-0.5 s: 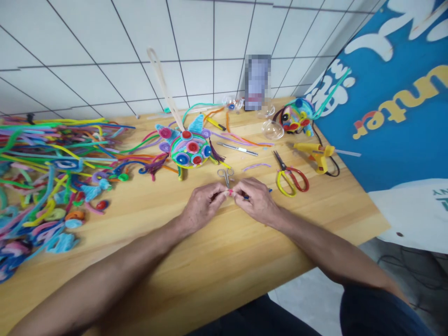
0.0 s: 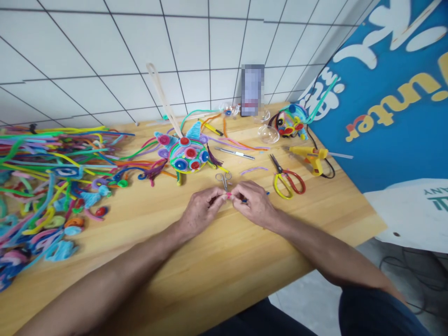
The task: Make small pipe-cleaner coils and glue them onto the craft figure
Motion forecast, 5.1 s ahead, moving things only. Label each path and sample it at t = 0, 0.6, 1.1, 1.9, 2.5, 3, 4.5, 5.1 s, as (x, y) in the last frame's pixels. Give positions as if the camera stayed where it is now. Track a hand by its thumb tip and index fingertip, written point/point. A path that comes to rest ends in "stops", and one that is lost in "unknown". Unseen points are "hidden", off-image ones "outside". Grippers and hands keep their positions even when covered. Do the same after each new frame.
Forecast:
small pink pipe-cleaner coil: (229, 196) (229, 196) (226, 193) (196, 166) hidden hidden hidden hidden
yellow hot glue gun: (310, 156) (310, 156) (310, 156) (305, 152) (354, 139) (240, 145) (224, 143) (225, 143)
left hand: (226, 197)/(228, 200) (226, 197)/(228, 200) (223, 193)/(223, 198) (188, 167)/(191, 172) unknown
right hand: (234, 196)/(236, 202) (233, 195)/(236, 202) (243, 177)/(249, 186) (303, 160)/(308, 157) (336, 149)/(330, 158) (244, 153)/(238, 146) (229, 148)/(221, 145) (229, 148)/(221, 146)

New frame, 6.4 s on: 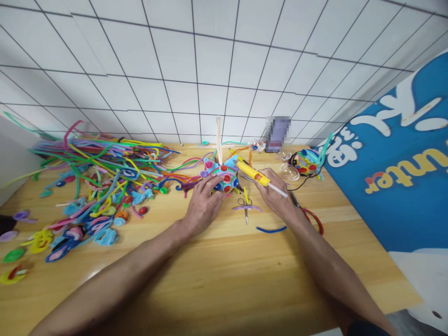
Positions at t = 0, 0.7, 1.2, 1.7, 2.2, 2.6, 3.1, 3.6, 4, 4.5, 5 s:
small pink pipe-cleaner coil: hidden hidden hidden hidden hidden hidden hidden (225, 189) (238, 197) (255, 229) (251, 240)
yellow hot glue gun: (253, 174) (253, 174) (254, 174) (254, 174) (254, 174) (253, 175) (288, 160) (355, 201) (337, 206) (339, 210) (339, 210)
left hand: (222, 195)/(225, 196) (222, 195)/(225, 196) (222, 195)/(225, 196) (222, 196)/(225, 196) (221, 196)/(225, 196) (222, 196)/(225, 196) (221, 195)/(225, 196) (221, 191)/(220, 193) (234, 200)/(228, 205) (251, 233)/(251, 234) (244, 244)/(246, 245)
right hand: (256, 179)/(252, 177) (257, 179)/(252, 175) (257, 179)/(252, 175) (257, 180)/(252, 174) (256, 181)/(252, 177) (256, 181)/(252, 178) (277, 168)/(272, 167) (347, 204)/(344, 207) (344, 219)/(352, 222) (262, 235)/(259, 230) (258, 241)/(256, 244)

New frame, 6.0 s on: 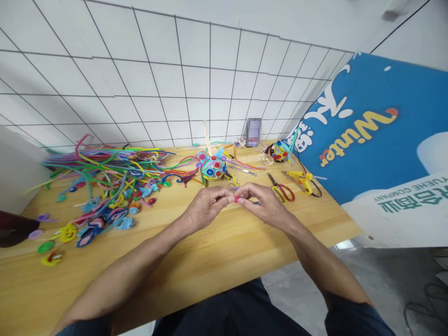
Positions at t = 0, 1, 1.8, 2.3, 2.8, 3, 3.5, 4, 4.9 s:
small pink pipe-cleaner coil: (237, 199) (230, 191) (229, 192) (249, 168) (239, 153) (235, 149) (221, 153) stops
left hand: (232, 198)/(232, 205) (229, 192)/(226, 198) (230, 191)/(224, 198) (243, 195)/(240, 201) (206, 185)/(196, 173) (215, 175)/(191, 153) (216, 176)/(198, 156) stops
right hand: (237, 199)/(236, 200) (233, 189)/(233, 192) (230, 190)/(229, 192) (252, 166)/(254, 168) unknown

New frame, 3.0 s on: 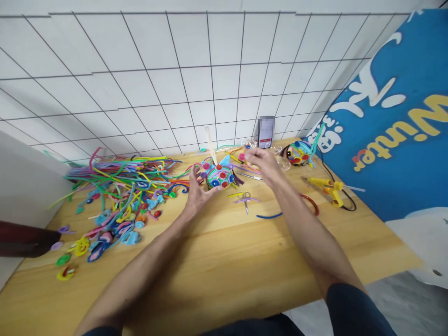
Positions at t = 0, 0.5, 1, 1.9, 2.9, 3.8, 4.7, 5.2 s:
small pink pipe-cleaner coil: (242, 157) (227, 160) stops
left hand: (220, 186)/(195, 162) (222, 187)/(203, 165) (222, 187)/(204, 165) (222, 187)/(205, 165) (222, 187)/(203, 165) (209, 183)/(195, 166) (221, 218)/(218, 200) (208, 204)/(209, 197)
right hand: (244, 154)/(247, 155) (228, 159)/(231, 160) (229, 159)/(230, 161) (224, 161)/(227, 162) (223, 160)/(229, 166) (288, 122)/(278, 130) (239, 165)/(242, 170) unknown

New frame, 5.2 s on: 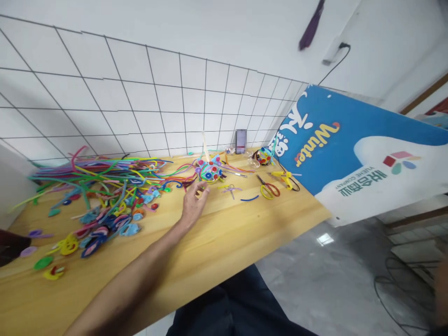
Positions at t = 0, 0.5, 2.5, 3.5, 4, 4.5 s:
left hand: (208, 189)/(207, 185) (241, 205)/(238, 193) (155, 172)/(148, 181) (213, 181)/(195, 161) (212, 181)/(195, 162) unknown

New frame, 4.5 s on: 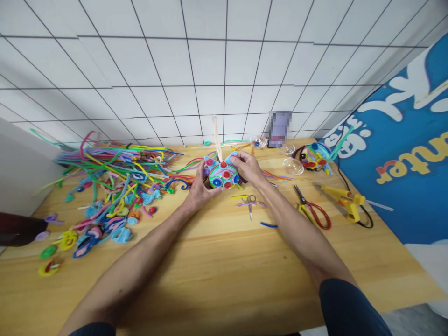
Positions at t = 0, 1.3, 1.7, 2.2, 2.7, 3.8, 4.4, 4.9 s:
right hand: (229, 158)/(236, 164) (231, 155)/(232, 161) (231, 155)/(232, 160) (231, 157)/(233, 162) (233, 155)/(233, 160) (233, 160)/(234, 155) (233, 159)/(234, 155) (247, 151)/(245, 145)

